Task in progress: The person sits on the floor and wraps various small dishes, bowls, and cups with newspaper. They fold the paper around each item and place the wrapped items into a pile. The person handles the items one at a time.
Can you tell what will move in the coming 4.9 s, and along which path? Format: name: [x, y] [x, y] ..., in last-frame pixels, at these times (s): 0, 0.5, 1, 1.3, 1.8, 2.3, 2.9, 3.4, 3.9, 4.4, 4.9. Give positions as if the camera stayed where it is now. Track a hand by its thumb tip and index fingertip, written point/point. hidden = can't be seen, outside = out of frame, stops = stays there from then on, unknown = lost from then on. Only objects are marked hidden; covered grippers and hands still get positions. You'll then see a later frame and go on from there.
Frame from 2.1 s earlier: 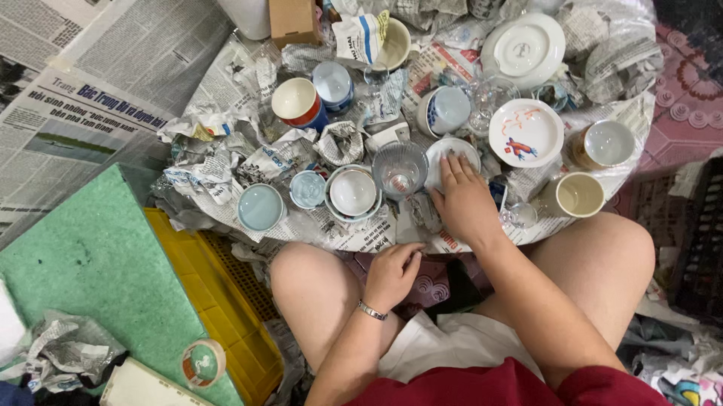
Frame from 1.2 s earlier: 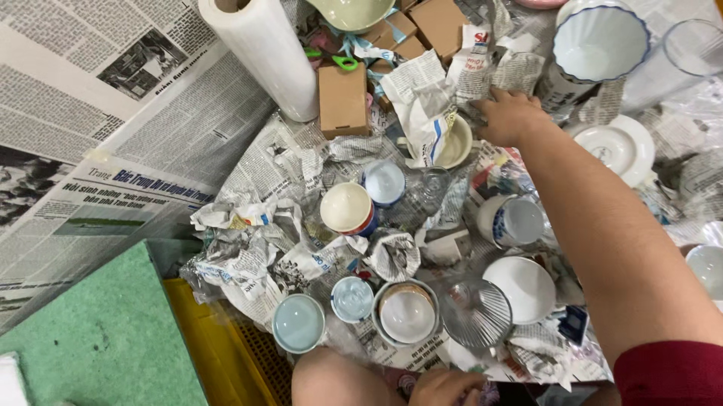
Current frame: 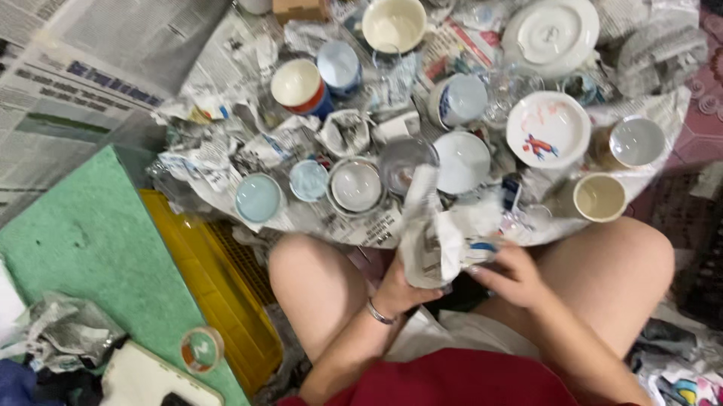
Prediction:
newspaper scrap with blue, yellow and green print: [446, 235] [423, 222] [429, 245] [435, 226] [436, 232] [426, 244] [420, 243] [425, 242] [427, 255] [440, 261] [431, 249]
left hand: [440, 294]/[427, 228] [422, 254]/[422, 240] [405, 258]/[414, 249] [408, 241]/[417, 242] [427, 252]/[427, 245] [410, 240]/[417, 240] [416, 250]/[416, 238] [416, 244]/[412, 228] [408, 236]/[408, 237] [431, 266]/[423, 261] [419, 251]/[422, 251]
right hand: [473, 270]/[466, 256] [442, 244]/[440, 241] [446, 271]/[435, 249] [456, 228]/[446, 236] [453, 238]/[448, 228] [446, 249]/[432, 226] [456, 246]/[448, 212] [445, 238]/[442, 227] [443, 241]/[440, 233] [442, 255]/[434, 229] [440, 249]/[429, 235]

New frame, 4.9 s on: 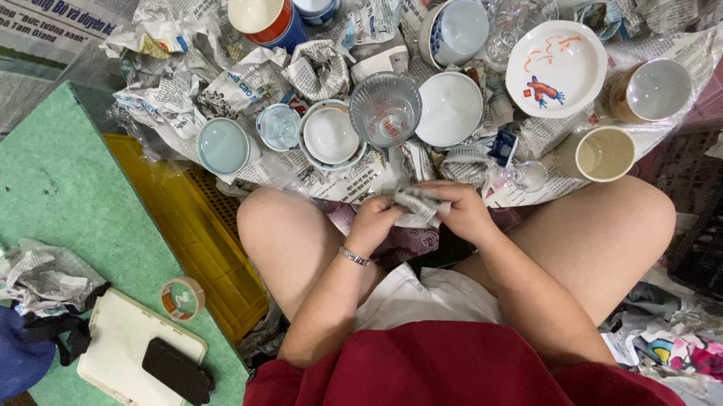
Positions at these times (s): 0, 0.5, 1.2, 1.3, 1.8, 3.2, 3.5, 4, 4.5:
newspaper scrap with blue, yellow and green print: [417, 206] [408, 207] [411, 206] [403, 209] [297, 163] hidden hidden hidden hidden
stack of small nested bowls with tan cup: [332, 135] [332, 135] [332, 135] [332, 135] [331, 137] [338, 161] [339, 148] [331, 144] [345, 152]
left hand: [403, 209]/[407, 209] [384, 199]/[400, 189] [399, 211]/[401, 200] [388, 210]/[392, 200] [295, 182]/[308, 170] [337, 166]/[335, 166] [340, 168]/[325, 156] [350, 169]/[323, 157] [359, 204]/[312, 162]
right hand: [424, 206]/[414, 191] [426, 220]/[395, 199] [431, 201]/[434, 193] [424, 203]/[425, 193] [346, 173]/[335, 151] [363, 183]/[344, 176] [359, 174]/[343, 161] [354, 173]/[337, 159] [361, 185]/[346, 164]

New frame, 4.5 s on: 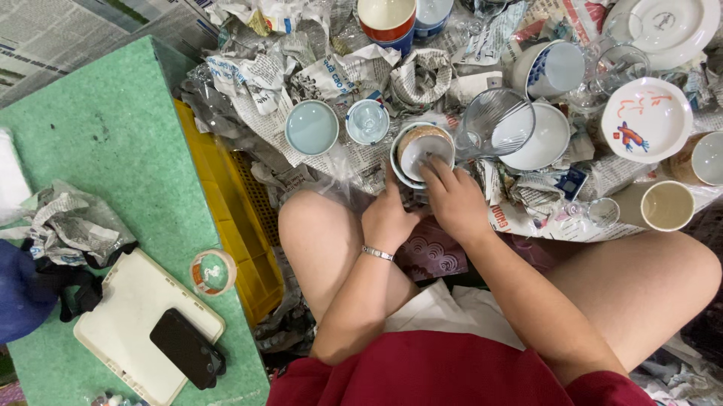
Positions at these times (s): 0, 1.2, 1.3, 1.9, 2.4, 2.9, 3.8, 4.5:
crumpled newspaper sheet with blue headline: outside outside outside outside outside outside [500, 235] [495, 229]
left hand: [422, 209]/[384, 159] [411, 191]/[381, 153] [409, 193]/[379, 159] [498, 255]/[501, 244] [501, 241]/[500, 233] [503, 241]/[503, 232] [480, 241]/[468, 212] [496, 262]/[501, 242]
right hand: [432, 190]/[425, 166] [431, 203]/[428, 176] [443, 223]/[436, 198] outside outside outside [537, 231]/[488, 219] [493, 230]/[477, 224]

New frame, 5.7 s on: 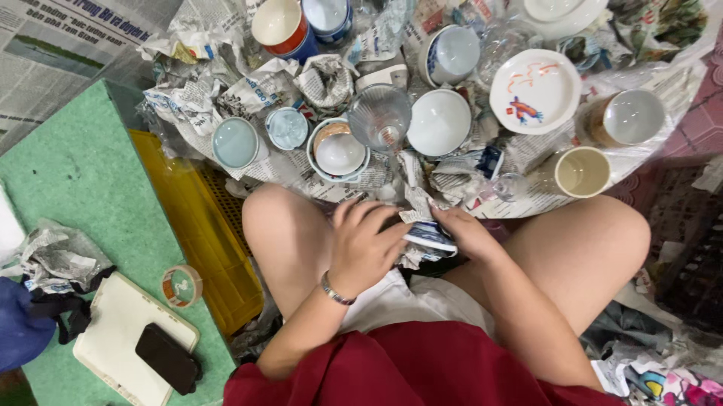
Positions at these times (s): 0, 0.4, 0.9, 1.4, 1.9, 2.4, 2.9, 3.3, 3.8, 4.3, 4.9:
white bowl with blue patterned outside: [428, 237] [374, 175] [325, 79] [325, 88] [335, 92] stops
crumpled newspaper sheet with blue headline: [420, 226] [409, 221] [401, 216] [397, 221] [409, 212] [409, 216] [386, 230] [397, 252] [410, 238] [410, 229] [405, 223]
left hand: [403, 240]/[408, 227] [342, 170]/[337, 167] [300, 80]/[307, 91] [302, 85]/[285, 84] [401, 250]/[393, 220] [381, 235]/[372, 205] [390, 246]/[347, 195] [391, 248]/[390, 205] [381, 240]/[372, 201] [394, 242]/[377, 218] [374, 251]/[362, 222]
right hand: [436, 211]/[428, 226] [440, 196]/[432, 212] [432, 203]/[435, 219] [426, 209]/[423, 216] [436, 218]/[432, 198] [446, 199]/[424, 196] [414, 248]/[401, 234] [429, 248]/[410, 197] [435, 215]/[424, 207] [436, 213]/[425, 211] [444, 211]/[436, 204]

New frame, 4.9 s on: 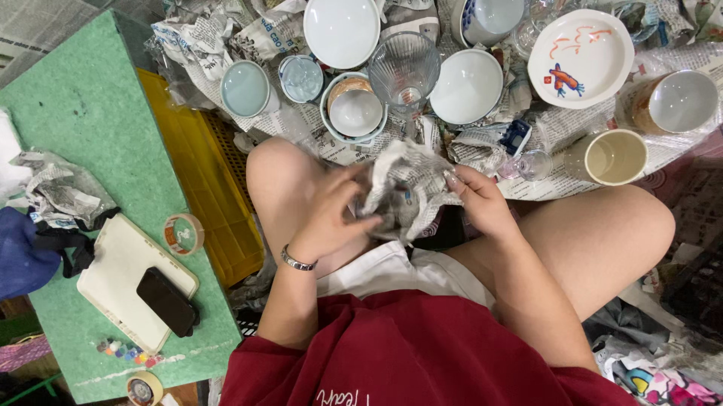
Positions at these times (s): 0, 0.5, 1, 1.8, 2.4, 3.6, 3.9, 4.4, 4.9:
crumpled newspaper sheet with blue headline: [409, 189] [420, 210] [392, 165] [378, 177] [376, 182] [397, 209] [394, 209] [391, 210] [410, 207]
left hand: [372, 215]/[363, 184] [395, 242]/[393, 194] [406, 202]/[392, 202] [331, 179]/[337, 175] [370, 198]/[360, 170] [334, 201]/[338, 185] [337, 196]/[342, 189] [341, 200]/[341, 206] [365, 218]/[371, 198]
right hand: [452, 183]/[445, 174] [468, 174]/[450, 170] [410, 205]/[429, 154] [452, 173]/[439, 167] [416, 229]/[428, 149] [459, 181]/[454, 178] [444, 194]/[442, 156] [443, 181]/[433, 169] [446, 184]/[442, 165]

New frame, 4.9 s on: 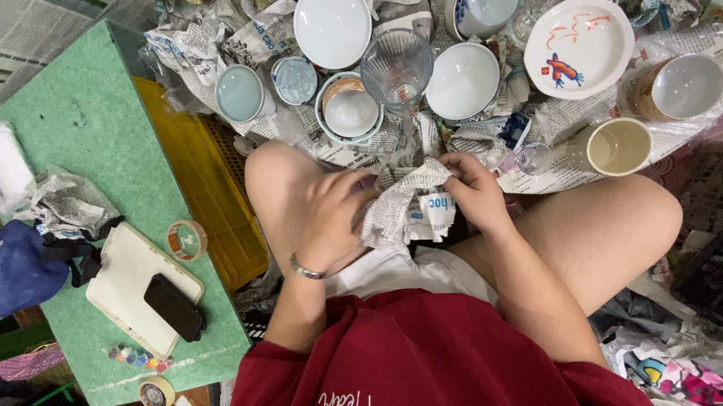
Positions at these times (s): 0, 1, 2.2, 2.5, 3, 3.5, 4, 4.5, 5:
crumpled newspaper sheet with blue headline: [409, 205] [397, 217] [433, 198] [414, 175] [418, 172] [410, 199] [430, 191] [442, 194] [430, 190]
left hand: [364, 218]/[370, 198] [379, 219]/[396, 193] [408, 221]/[413, 209] [394, 203]/[394, 191] [398, 212]/[389, 188] [387, 204]/[387, 196] [396, 209]/[399, 200] [399, 220]/[400, 216] [389, 231]/[396, 191]
right hand: [445, 181]/[440, 162] [439, 205]/[446, 164] [469, 168]/[474, 152] [461, 178]/[462, 154] [440, 180]/[443, 156] [436, 206]/[432, 170] [466, 163]/[460, 160] [484, 157]/[480, 149] [475, 160]/[467, 160]

